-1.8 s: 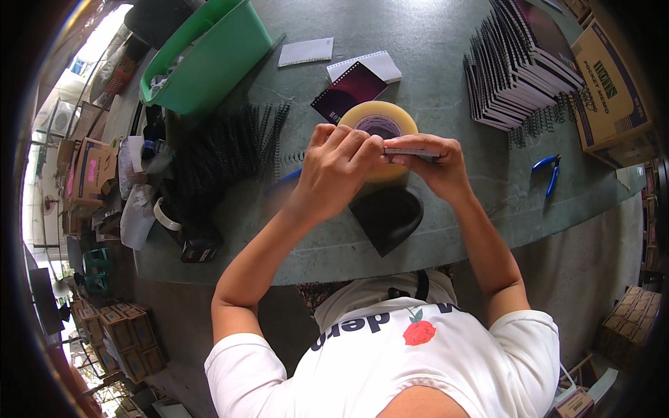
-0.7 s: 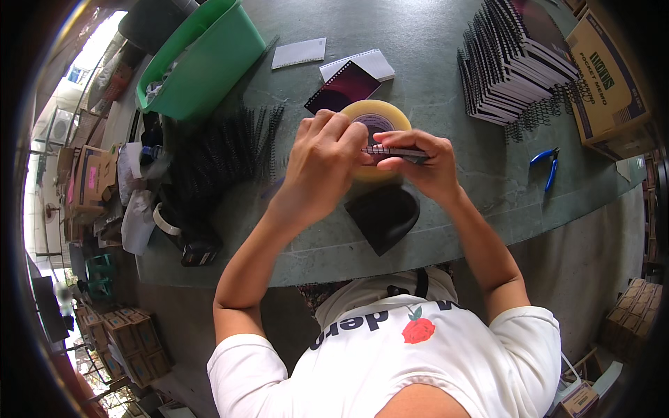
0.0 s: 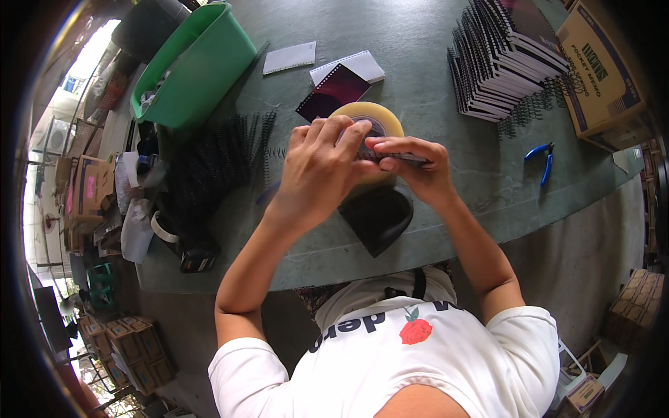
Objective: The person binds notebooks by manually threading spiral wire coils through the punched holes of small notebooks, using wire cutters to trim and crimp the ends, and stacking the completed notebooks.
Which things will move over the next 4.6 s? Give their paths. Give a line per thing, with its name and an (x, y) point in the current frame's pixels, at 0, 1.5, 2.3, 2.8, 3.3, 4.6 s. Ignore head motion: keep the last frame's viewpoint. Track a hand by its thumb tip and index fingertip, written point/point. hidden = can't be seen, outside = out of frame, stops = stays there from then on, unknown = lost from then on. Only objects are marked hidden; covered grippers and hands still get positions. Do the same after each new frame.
purple pocket notebook: (378, 157) (365, 153) (376, 161) (529, 6) (533, 17) (533, 17)
black spiral coil: (340, 153) (349, 143) (353, 152) hidden hidden hidden
left hand: (366, 160)/(362, 136) (410, 165)/(413, 145) (376, 168)/(376, 147) (395, 166)/(391, 128) (313, 105)/(300, 101) (291, 110)/(292, 108)
right hand: (382, 165)/(375, 145) (405, 162)/(402, 147) (410, 158)/(407, 142) outside (525, 20)/outside (342, 87)/(325, 88)

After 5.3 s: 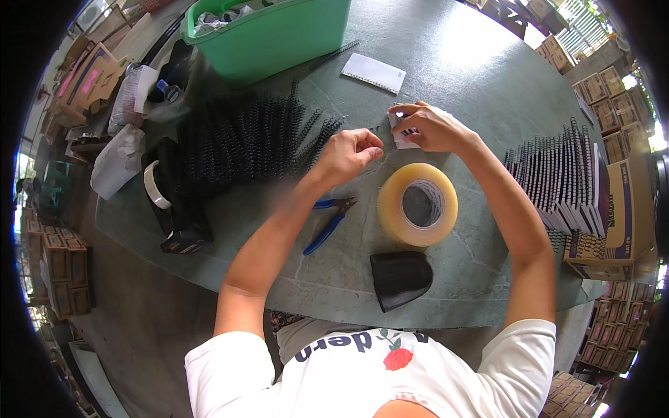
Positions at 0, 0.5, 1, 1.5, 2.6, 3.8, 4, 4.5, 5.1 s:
purple pocket notebook: (418, 129) (421, 129) (470, 119) (426, 208) (423, 208) (423, 217) stops
black rubber pad: (400, 278) (400, 278) (400, 278) (400, 278) (400, 278) (400, 278) (400, 278) (407, 278) (372, 213)
black spiral coil: hidden hidden hidden hidden (245, 191) (325, 200) (324, 199) (332, 184) (367, 197)
left hand: (381, 151)/(379, 146) (385, 155)/(381, 149) (430, 137)/(415, 128) (417, 221)/(421, 194) (260, 134)/(259, 109) (388, 212)/(385, 195) (383, 209)/(381, 195) (395, 265)/(417, 249) (362, 218)/(397, 208)
right hand: (410, 141)/(396, 135) (415, 135)/(396, 124) (489, 139)/(503, 107) (431, 219)/(439, 202) (429, 216)/(429, 195) (427, 221)/(425, 204) stops

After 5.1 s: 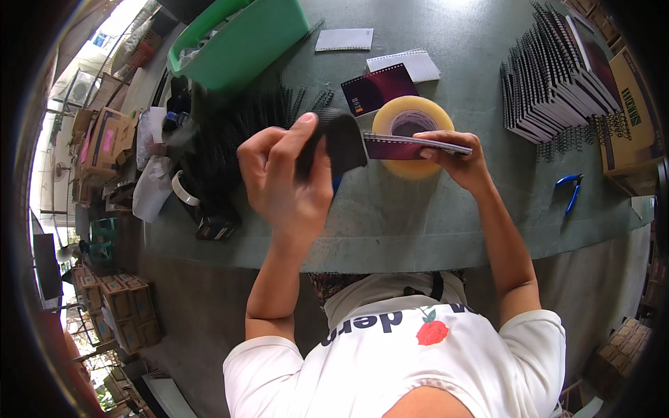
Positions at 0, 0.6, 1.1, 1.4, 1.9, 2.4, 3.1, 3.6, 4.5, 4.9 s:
purple pocket notebook: (414, 147) (417, 145) (418, 147) (416, 146) (413, 151) (418, 149) (413, 146) (408, 146) (412, 148) (441, 155)
black rubber pad: (337, 143) (388, 174) (397, 154) (418, 180) (438, 205) (418, 236) stops
black spiral coil: (329, 132) (358, 129) (378, 134) (381, 136) (395, 145) (400, 144) (404, 136) (396, 135) (399, 137) (435, 144)
left hand: (339, 154)/(353, 130) (384, 177)/(397, 159) (388, 157)/(400, 139) (400, 168)/(415, 152) (425, 189)/(436, 171) (399, 151)/(404, 128) (457, 158)/(461, 139) (451, 160)/(467, 142) (463, 159)/(464, 148) (481, 167)/(484, 145)
right hand: (421, 154)/(414, 136) (420, 157)/(413, 139) (420, 155)/(412, 134) (423, 157)/(413, 139) (423, 166)/(407, 144) (435, 155)/(428, 135) (441, 155)/(440, 142) (446, 151)/(444, 134) (464, 158)/(460, 146) (478, 156)/(478, 132)

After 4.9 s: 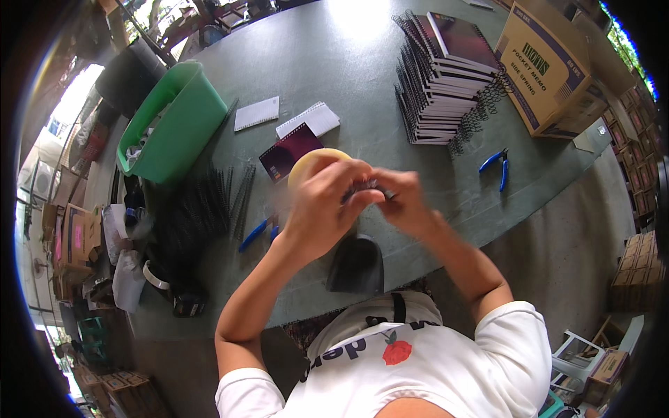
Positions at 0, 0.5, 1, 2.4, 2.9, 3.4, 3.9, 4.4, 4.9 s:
purple pocket notebook: (340, 194) (466, 31) stops
purple pocket notebook: hidden hidden hidden (303, 128) (300, 131) (296, 130) (317, 187) stops
purple notebook cover with colorful logo: (292, 150) (288, 152) (303, 126) hidden hidden hidden (303, 128) stops
black spiral coil: (329, 188) (443, 25) (440, 33) hidden hidden hidden hidden hidden hidden
black spiral coil: hidden hidden hidden hidden hidden hidden hidden (244, 203) (245, 224)
left hand: (367, 193)/(360, 174) (261, 150)/(252, 143) (284, 118)/(277, 119) (278, 160)/(276, 161) (295, 159)/(296, 149) (283, 155)/(282, 140) (323, 205)/(315, 188) (245, 220)/(237, 221) (270, 206)/(266, 197)
right hand: (373, 182)/(360, 163) (466, 50)/(467, 31) (317, 128)/(308, 119) (311, 145)/(290, 147) (305, 139)/(281, 135) (333, 122)/(326, 102) (321, 195)/(319, 179) (329, 190)/(321, 176) (330, 186)/(320, 174)

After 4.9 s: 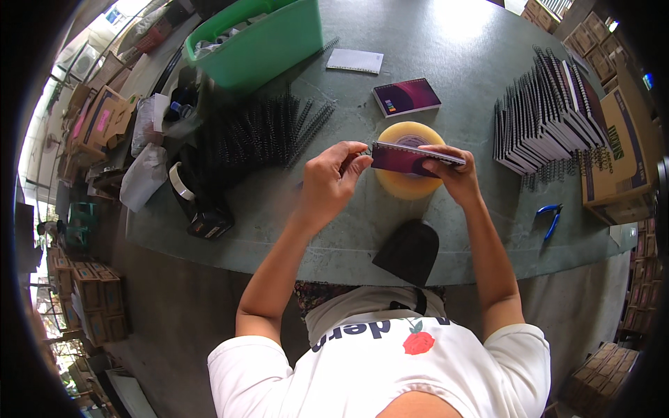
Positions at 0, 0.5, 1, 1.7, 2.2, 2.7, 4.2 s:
purple pocket notebook: (415, 159) (416, 162) (418, 162) (417, 166) (420, 167) (420, 168) (419, 173)
black rubber pad: (408, 252) (408, 252) (408, 252) (376, 167) (399, 161) (416, 170) (409, 250)
black spiral coil: (329, 162) (326, 156) (341, 152) (349, 147) (376, 150) (394, 154) (401, 162)
left hand: (368, 156)/(363, 145) (365, 146)/(366, 147) (391, 168)/(389, 145) (364, 172)/(379, 157) (391, 165)/(409, 146) (406, 175)/(425, 163) (427, 181)/(432, 151)
right hand: (423, 164)/(419, 149) (425, 167)/(420, 153) (423, 166)/(419, 152) (420, 171)/(417, 157) (421, 173)/(416, 158) (421, 178)/(415, 162) (444, 181)/(443, 164)

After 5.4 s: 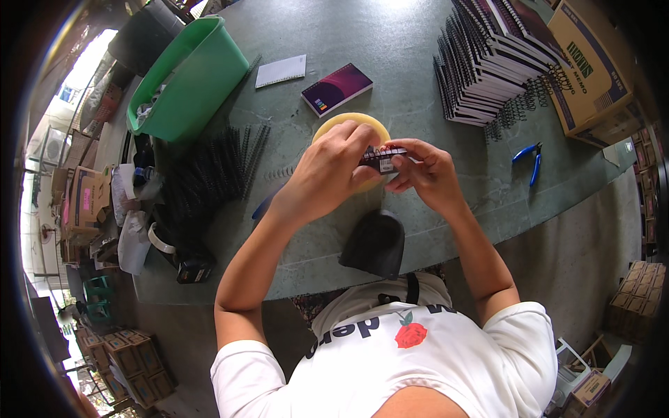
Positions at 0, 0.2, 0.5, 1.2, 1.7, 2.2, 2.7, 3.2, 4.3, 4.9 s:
purple pocket notebook: (358, 164) (358, 162) (357, 160) (353, 162) (364, 172) (384, 137) outside (499, 13) (509, 5) (509, 5)
black spiral coil: (334, 162) (335, 160) (334, 155) (339, 149) (342, 166) (367, 105) outside hidden hidden hidden
left hand: (378, 159)/(372, 148) (369, 161)/(364, 152) (377, 153)/(372, 143) (402, 164)/(403, 144) (403, 176)/(393, 161) (321, 141)/(302, 95) (285, 0)/outside (522, 34)/(511, 4) (276, 159)/(277, 155) (281, 163)/(280, 158)
right hand: (397, 158)/(387, 148) (398, 155)/(386, 146) (399, 151)/(387, 141) (400, 158)/(392, 151) (394, 168)/(394, 160) (433, 153)/(437, 142) (515, 38)/(512, 17) (592, 68)/(588, 46) (334, 110)/(317, 111) (333, 107)/(316, 110)

